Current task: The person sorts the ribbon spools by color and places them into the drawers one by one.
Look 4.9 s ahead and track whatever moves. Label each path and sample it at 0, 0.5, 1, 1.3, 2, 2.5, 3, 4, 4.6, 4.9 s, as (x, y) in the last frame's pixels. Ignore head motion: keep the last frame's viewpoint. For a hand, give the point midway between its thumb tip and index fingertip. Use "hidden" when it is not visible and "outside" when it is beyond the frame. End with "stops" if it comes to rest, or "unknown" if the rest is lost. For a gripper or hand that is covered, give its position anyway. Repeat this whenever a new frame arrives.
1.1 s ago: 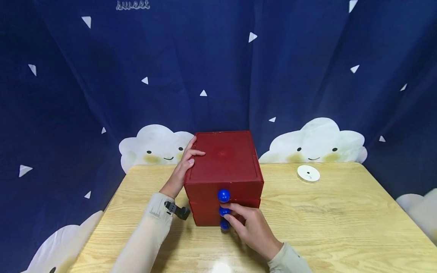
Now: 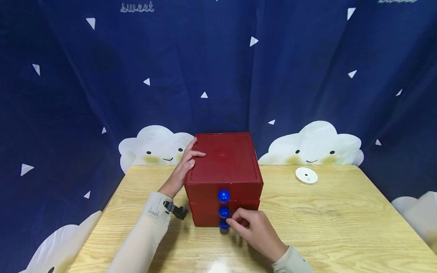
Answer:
red bottom drawer with blue knob: (224, 221) (224, 221) (224, 221) (223, 222) (224, 222) (224, 224) (224, 225) (225, 231) stops
right hand: (231, 224) (226, 227) (224, 227) (224, 226) (224, 228) (223, 232) (223, 236) (224, 247) (225, 252) (224, 254)

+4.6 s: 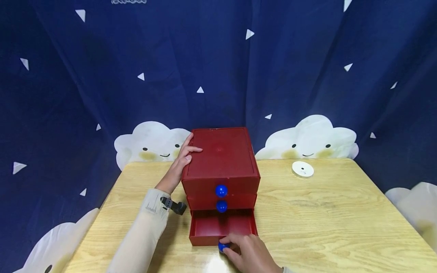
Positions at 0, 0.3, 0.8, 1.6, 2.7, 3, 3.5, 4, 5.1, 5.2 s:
red bottom drawer with blue knob: (223, 228) (223, 229) (223, 230) (224, 232) (224, 237) stops
right hand: (223, 246) (222, 248) (223, 251) (223, 257) (225, 268) (225, 269) (231, 269) (261, 244) (298, 188) (298, 187)

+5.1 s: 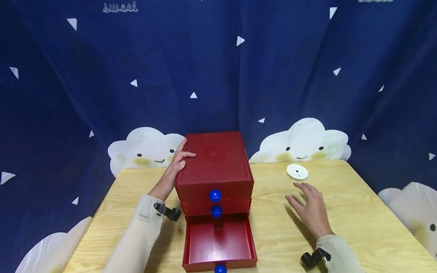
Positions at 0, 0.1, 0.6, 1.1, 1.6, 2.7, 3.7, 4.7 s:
white ribbon spool: (297, 171) (297, 171) (297, 171) (297, 171) (297, 171) (300, 172) (292, 189) (270, 203)
right hand: (292, 190) (293, 189) (294, 183) (295, 178) (295, 173) (295, 174) (289, 192) (270, 208)

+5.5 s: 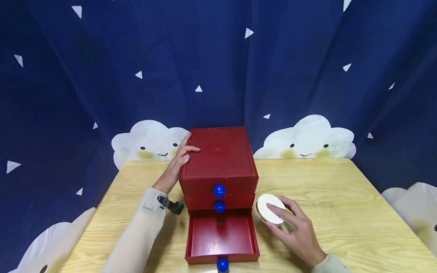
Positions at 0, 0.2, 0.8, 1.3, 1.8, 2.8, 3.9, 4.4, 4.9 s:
white ribbon spool: (271, 209) (271, 213) (249, 223) (235, 229) (226, 231) (218, 235) stops
right hand: (271, 216) (270, 220) (249, 232) (236, 239) (227, 240) (218, 243) (221, 244) stops

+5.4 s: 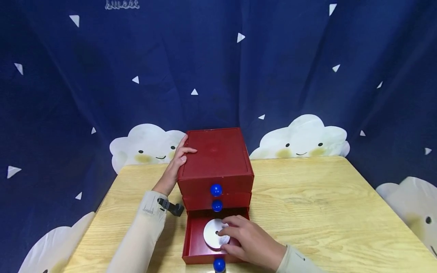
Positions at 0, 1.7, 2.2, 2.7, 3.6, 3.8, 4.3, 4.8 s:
right hand: (222, 243) outside outside (220, 271) (218, 268) stops

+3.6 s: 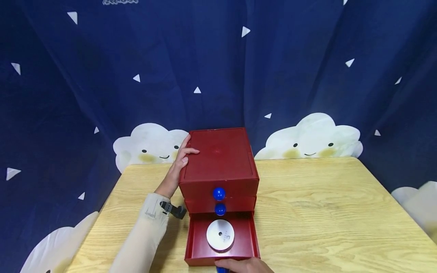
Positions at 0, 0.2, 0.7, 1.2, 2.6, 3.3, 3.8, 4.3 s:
red bottom drawer with blue knob: (222, 239) (222, 239) (223, 238) (224, 237) (222, 232) (222, 228) stops
right hand: outside outside outside outside (221, 253) (220, 245) (220, 242) (220, 239)

